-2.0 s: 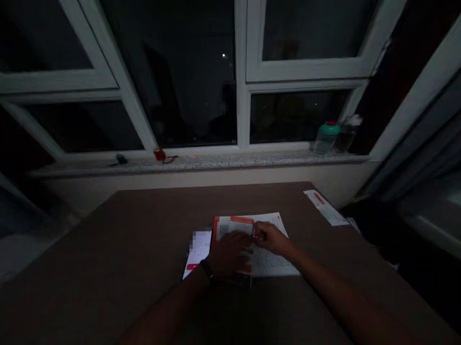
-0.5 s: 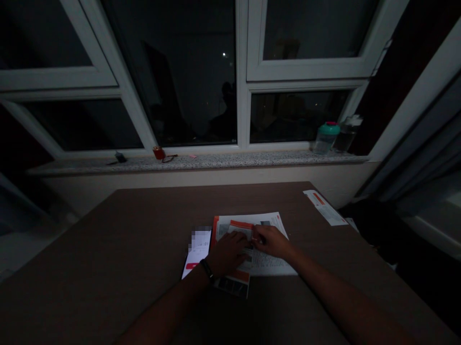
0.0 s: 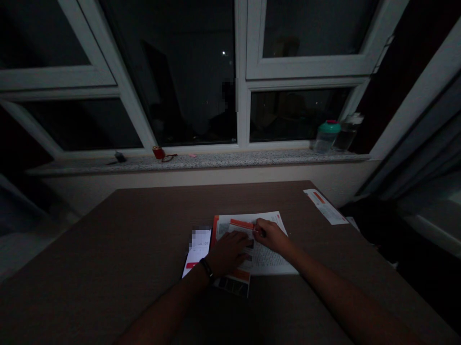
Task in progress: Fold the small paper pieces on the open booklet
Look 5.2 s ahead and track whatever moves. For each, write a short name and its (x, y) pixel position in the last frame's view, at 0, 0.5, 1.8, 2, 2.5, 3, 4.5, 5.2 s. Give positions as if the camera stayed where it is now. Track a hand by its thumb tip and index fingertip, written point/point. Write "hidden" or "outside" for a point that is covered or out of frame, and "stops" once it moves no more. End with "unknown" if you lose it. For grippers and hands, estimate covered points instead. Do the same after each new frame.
folded printed paper with orange bands: (240, 255) (241, 257) (241, 264) (243, 263) (250, 250) (251, 248) (240, 260) (240, 258)
small pink tool: (255, 230) (257, 226) (259, 222) (259, 225) (257, 229) (258, 228) (253, 240) (254, 241)
left hand: (248, 257)/(254, 246) (250, 261)/(255, 248) (248, 259)/(254, 246) (252, 261)/(255, 245) (246, 257)/(246, 234) (246, 255)/(243, 234) (247, 257)/(250, 241) (246, 256)/(251, 241)
right hand: (257, 234)/(259, 235) (258, 228)/(261, 230) (260, 224)/(262, 227) (260, 225)/(263, 227) (258, 232)/(261, 231) (259, 231)/(261, 230) (254, 243)/(255, 247) (256, 246)/(255, 249)

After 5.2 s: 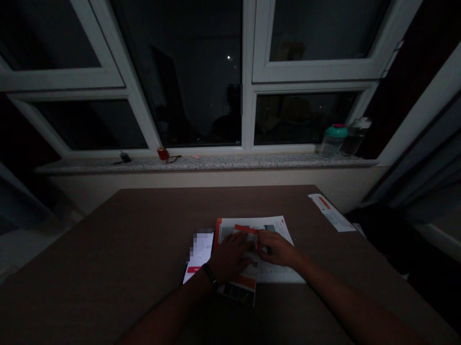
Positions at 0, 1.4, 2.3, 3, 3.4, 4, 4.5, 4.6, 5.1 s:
folded printed paper with orange bands: (243, 264) (244, 263) (244, 270) (242, 272) (240, 273) (243, 268) (243, 267) (242, 267) (242, 264)
small pink tool: (259, 246) (259, 242) (260, 236) (259, 241) (260, 238) (263, 233) (260, 242) (259, 242) (262, 229)
right hand: (260, 251)/(259, 255) (263, 243)/(265, 247) (262, 234)/(264, 239) (261, 244)/(263, 247) (262, 239)/(264, 245) (265, 233)/(267, 235) (261, 245)/(263, 248) (260, 245)/(263, 249) (265, 230)/(267, 233)

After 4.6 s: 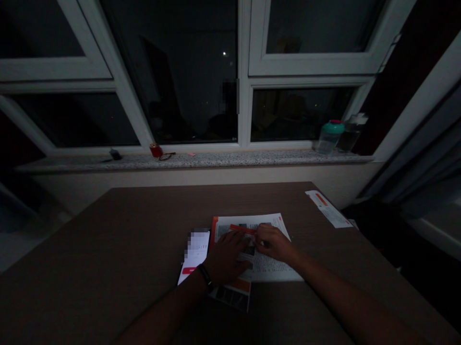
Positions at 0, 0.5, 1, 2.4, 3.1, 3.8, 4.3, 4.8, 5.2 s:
folded printed paper with orange bands: (239, 266) (239, 263) (241, 256) (246, 244) (244, 246) (245, 243) (245, 238) stops
small pink tool: (256, 241) (259, 227) (256, 236) (258, 232) (269, 239) (260, 236) stops
left hand: (250, 266)/(252, 241) (248, 261)/(250, 239) (248, 260)/(250, 239) (246, 257)/(250, 239) (236, 255)/(233, 231) (244, 268)/(251, 249) (241, 261)/(251, 244) (246, 262)/(253, 244) (250, 256)/(254, 243)
right hand: (257, 243)/(261, 248) (262, 228)/(264, 231) (257, 241)/(261, 243) (260, 235)/(261, 235) (270, 241)/(269, 241) (261, 240)/(264, 240) stops

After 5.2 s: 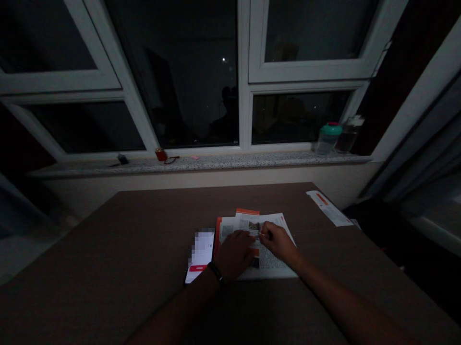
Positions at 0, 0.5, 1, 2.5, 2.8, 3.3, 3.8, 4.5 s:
folded printed paper with orange bands: (249, 236) (248, 236) (248, 235) (248, 244) (251, 246) (247, 256) (248, 255) (246, 263)
left hand: (253, 254)/(257, 242) (251, 253)/(257, 241) (252, 253)/(257, 241) (257, 265)/(257, 246) (255, 258)/(257, 246) (252, 256)/(253, 250) (251, 260)/(257, 245) (252, 260)/(257, 251)
right hand: (263, 238)/(265, 239) (262, 241)/(265, 243) (263, 247)/(265, 248) (265, 237)/(269, 237) (265, 237)/(268, 238) (263, 241)/(266, 241) stops

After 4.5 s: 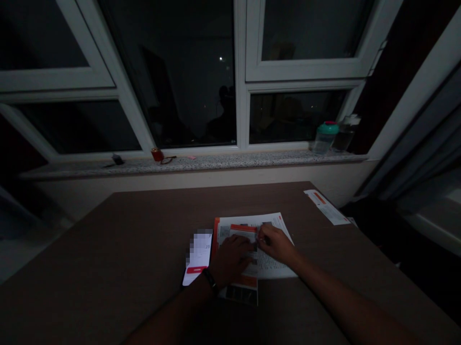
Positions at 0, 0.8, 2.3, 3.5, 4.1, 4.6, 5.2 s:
folded printed paper with orange bands: (244, 263) (244, 263) (244, 271) (243, 272) (243, 273) (243, 270) (253, 250)
left hand: (250, 260)/(255, 251) (250, 261)/(255, 247) (249, 259)/(254, 248) (248, 257)/(254, 248) (249, 259)/(254, 249) (250, 258)/(252, 247) (244, 249)/(243, 230)

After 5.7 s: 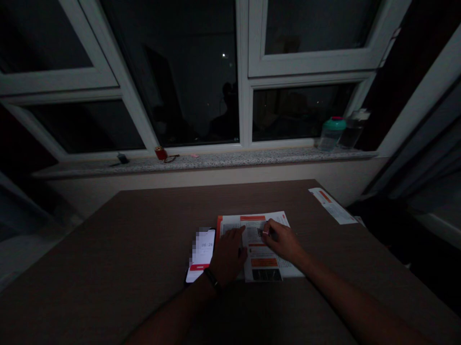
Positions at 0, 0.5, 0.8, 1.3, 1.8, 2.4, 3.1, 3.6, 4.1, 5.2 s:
folded printed paper with orange bands: (259, 247) (257, 248) (259, 244) (249, 246) (245, 240) (247, 241) (254, 236) (251, 242) (243, 243) (247, 244)
small pink tool: (264, 232) (263, 234) (267, 232) (273, 229) (277, 224) (274, 222) (274, 219) (264, 231) (258, 241) hidden
left hand: (244, 248)/(247, 228) (254, 253)/(255, 228) (258, 265)/(263, 239) (252, 254)/(250, 235) (239, 253)/(249, 239) (250, 261)/(251, 242) (257, 267)/(259, 243) (246, 245)/(251, 231) (242, 242)/(249, 232) (246, 247)/(246, 237)
right hand: (266, 235)/(267, 235) (262, 234)/(265, 236) (270, 222)/(274, 235) (272, 229)/(277, 234) (278, 226)/(278, 225) (275, 223)/(275, 223) (284, 217)/(278, 217) (276, 224)/(268, 228) (263, 235)/(261, 238) (268, 232)/(273, 240)

